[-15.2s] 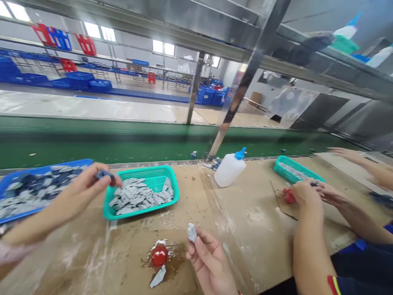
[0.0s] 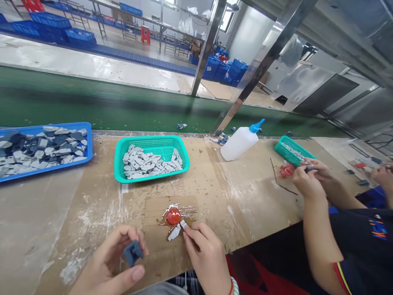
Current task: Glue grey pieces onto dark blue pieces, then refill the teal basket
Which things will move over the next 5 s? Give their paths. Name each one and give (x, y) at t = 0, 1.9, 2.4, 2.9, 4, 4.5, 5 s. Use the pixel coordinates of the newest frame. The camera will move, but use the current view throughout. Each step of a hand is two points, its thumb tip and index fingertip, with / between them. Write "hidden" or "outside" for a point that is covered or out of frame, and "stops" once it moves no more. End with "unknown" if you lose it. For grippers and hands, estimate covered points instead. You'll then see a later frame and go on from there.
small grey plastic piece: hidden hidden hidden (182, 168) (188, 224) (187, 227) (196, 222)
dark blue and grey plastic piece: (182, 126) (182, 126) (182, 126) (121, 115) hidden hidden (159, 249)
right hand: (190, 233)/(182, 232) (150, 161)/(140, 166) (141, 164)/(139, 162) (183, 175)/(180, 170) (194, 234)/(187, 231) (190, 236)/(186, 231) (204, 230)/(199, 222)

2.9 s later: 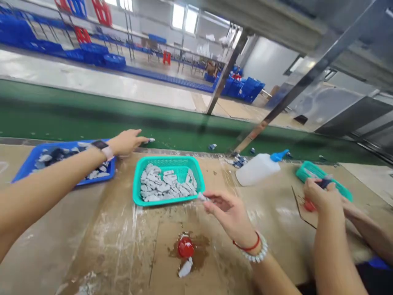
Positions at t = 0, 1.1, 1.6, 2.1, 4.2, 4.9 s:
small grey plastic piece: (201, 197) (203, 261) (203, 265) (217, 267) hidden hidden
dark blue and grey plastic piece: (149, 140) hidden hidden outside hidden hidden
dark blue and grey plastic piece: (212, 147) (212, 147) (212, 147) (212, 147) (212, 147) (142, 130)
right hand: (203, 205)/(200, 198) (210, 275)/(203, 270) (207, 278)/(202, 270) (227, 281)/(220, 267) (256, 165)/(263, 160) unknown

